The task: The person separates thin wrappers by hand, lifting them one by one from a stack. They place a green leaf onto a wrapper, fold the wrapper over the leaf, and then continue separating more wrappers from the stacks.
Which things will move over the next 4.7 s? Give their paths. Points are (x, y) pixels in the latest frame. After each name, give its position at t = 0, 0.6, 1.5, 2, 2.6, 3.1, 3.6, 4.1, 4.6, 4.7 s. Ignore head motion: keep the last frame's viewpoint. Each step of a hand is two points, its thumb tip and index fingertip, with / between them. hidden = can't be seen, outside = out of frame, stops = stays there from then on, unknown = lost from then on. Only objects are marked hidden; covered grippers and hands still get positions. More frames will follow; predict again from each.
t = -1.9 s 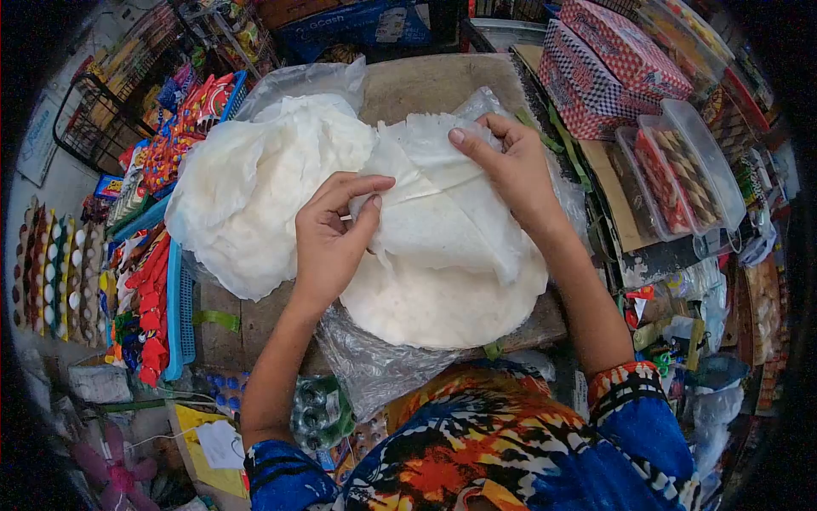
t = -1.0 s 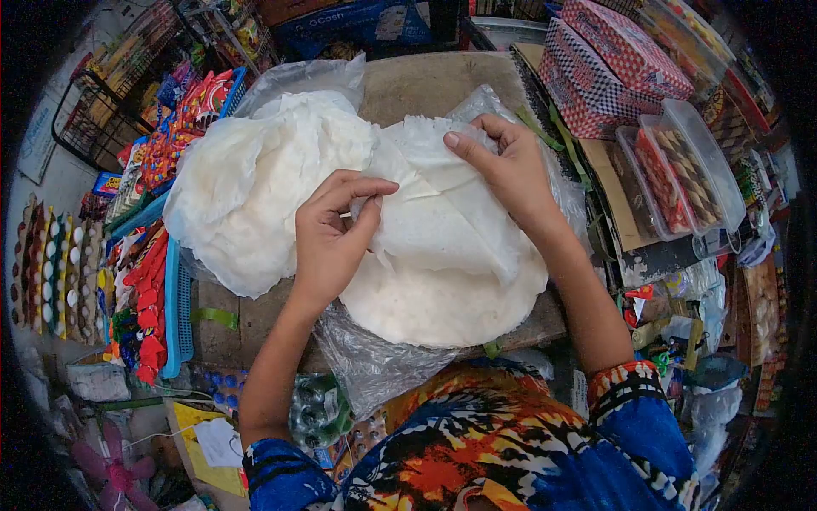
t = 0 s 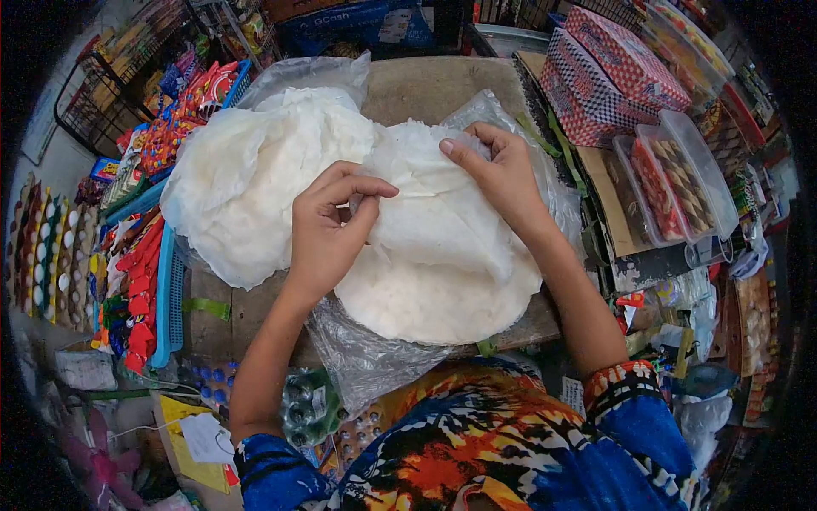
thin translucent white wrapper: (444, 190) (452, 190) (462, 184) (458, 190) (456, 193) (448, 203) (449, 211) (445, 202) stops
left hand: (373, 199)/(390, 192) (374, 213)/(407, 170) (378, 194)/(390, 165) (372, 190)/(387, 173) (375, 195)/(390, 180) (376, 195)/(393, 181) (385, 204)/(402, 192) (380, 192)/(383, 176) (386, 198)/(390, 178) (387, 199)/(389, 181)
right hand: (445, 149)/(452, 153) (453, 142)/(459, 147) (469, 133)/(471, 139) (460, 142)/(462, 149) (458, 146)/(461, 149) (449, 159)/(455, 159) (444, 166)/(453, 162) (449, 157)/(452, 160) (442, 155)/(437, 161) (439, 161)/(435, 166)

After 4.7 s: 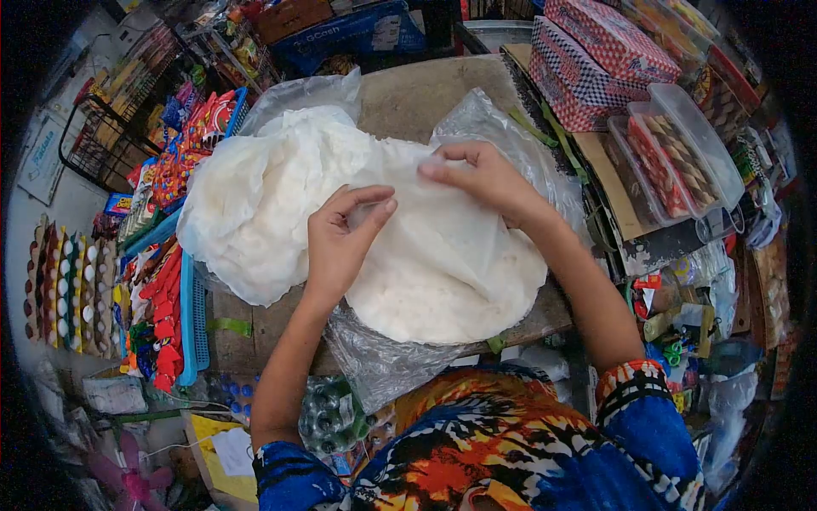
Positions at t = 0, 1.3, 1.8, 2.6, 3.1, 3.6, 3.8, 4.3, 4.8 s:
thin translucent white wrapper: (421, 221) (408, 184) (402, 222) (221, 187) (271, 213) (271, 213) hidden hidden hidden
thin translucent white wrapper: (437, 211) (433, 167) (445, 224) (496, 136) (183, 147) (277, 204) stops
left hand: (385, 210)/(385, 192) (320, 178)/(336, 161) (395, 206)/(376, 191) (159, 172)/(167, 174) (148, 195)/(147, 190) (170, 178)/(170, 167) (302, 181)/(311, 166) (490, 334)/(492, 320) (484, 341)/(492, 327)
right hand: (431, 168)/(429, 172) (484, 139)/(466, 117) (423, 213)/(408, 167) (527, 79)/(508, 80) (172, 46)/(165, 67) (413, 132)/(412, 121) (531, 205)/(529, 197) (543, 307)/(544, 301) (532, 336)/(532, 326)

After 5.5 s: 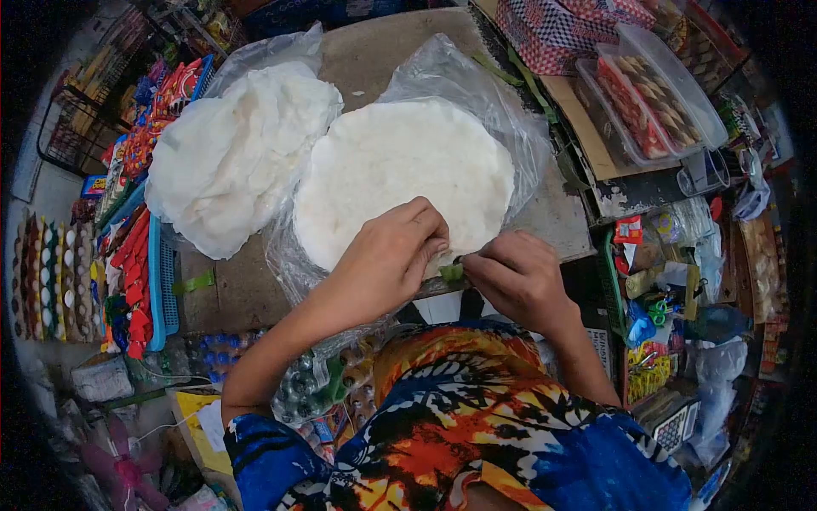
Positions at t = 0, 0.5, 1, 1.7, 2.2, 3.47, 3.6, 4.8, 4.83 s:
round white wrapper layers: (403, 183) (404, 185) (402, 178) (422, 136) (378, 151) (360, 141) (333, 124) (406, 193) (405, 192)
green leaf strip: (451, 271) (433, 245) (437, 245) (418, 166) (352, 126) (326, 138) (279, 125) (411, 236) (411, 236)
left hand: (437, 246)/(437, 239) (419, 227)/(421, 225) (423, 234)/(430, 223) (423, 176)/(417, 165) (342, 100)/(335, 101) (386, 101)/(373, 85) (319, 77)/(309, 70) (440, 151)/(437, 150) (440, 149)/(436, 147)
right hand: (479, 277)/(475, 263) (480, 283)/(474, 266) (479, 282)/(484, 273) (483, 258)/(490, 254) (473, 258)/(478, 253) (437, 172)/(453, 157) (436, 172)/(448, 156) (475, 122)/(464, 130) (469, 129)/(461, 132)

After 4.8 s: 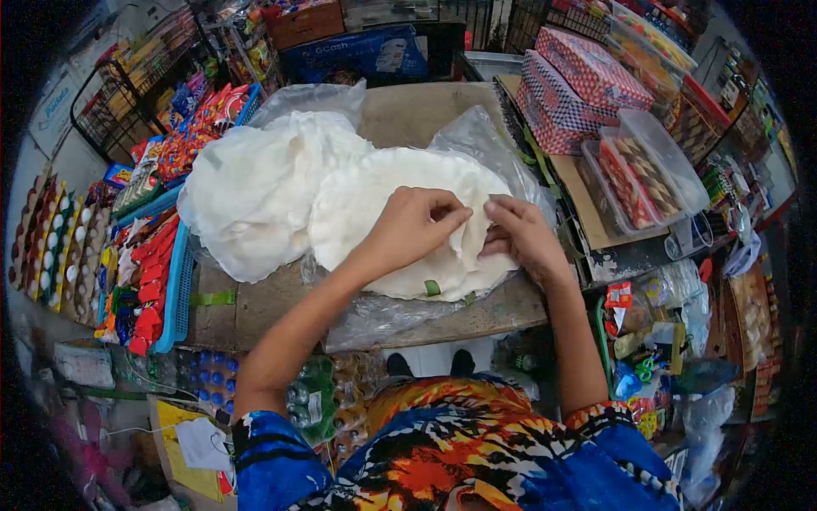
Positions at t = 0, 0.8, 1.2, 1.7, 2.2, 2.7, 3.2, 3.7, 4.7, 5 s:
round white wrapper layers: (428, 249) (471, 177) (450, 194) (456, 221) (455, 206) (509, 179) stops
round white wrapper layers: (377, 204) (340, 159) (287, 158) (217, 163) (351, 120) (411, 192) (408, 195) stops
green leaf strip: (431, 287) (531, 207) (526, 227) (476, 273) (467, 279) stops
left hand: (465, 217)/(461, 214) (269, 124)/(275, 99) (208, 126)/(221, 109) (148, 129)/(157, 126) (355, 76)/(349, 81) (470, 246)/(469, 234) (469, 254)/(464, 241) (466, 253)/(463, 243) (482, 242)/(470, 237) (450, 212)/(438, 207)
right hand: (490, 201)/(481, 203) (577, 206)/(563, 189) (555, 228)/(541, 216) (541, 228)/(530, 220) (535, 183)/(544, 206) (499, 237)/(491, 242) (491, 242)/(488, 243) (492, 225)/(489, 236) (489, 243)/(491, 242) (502, 239)/(499, 242)

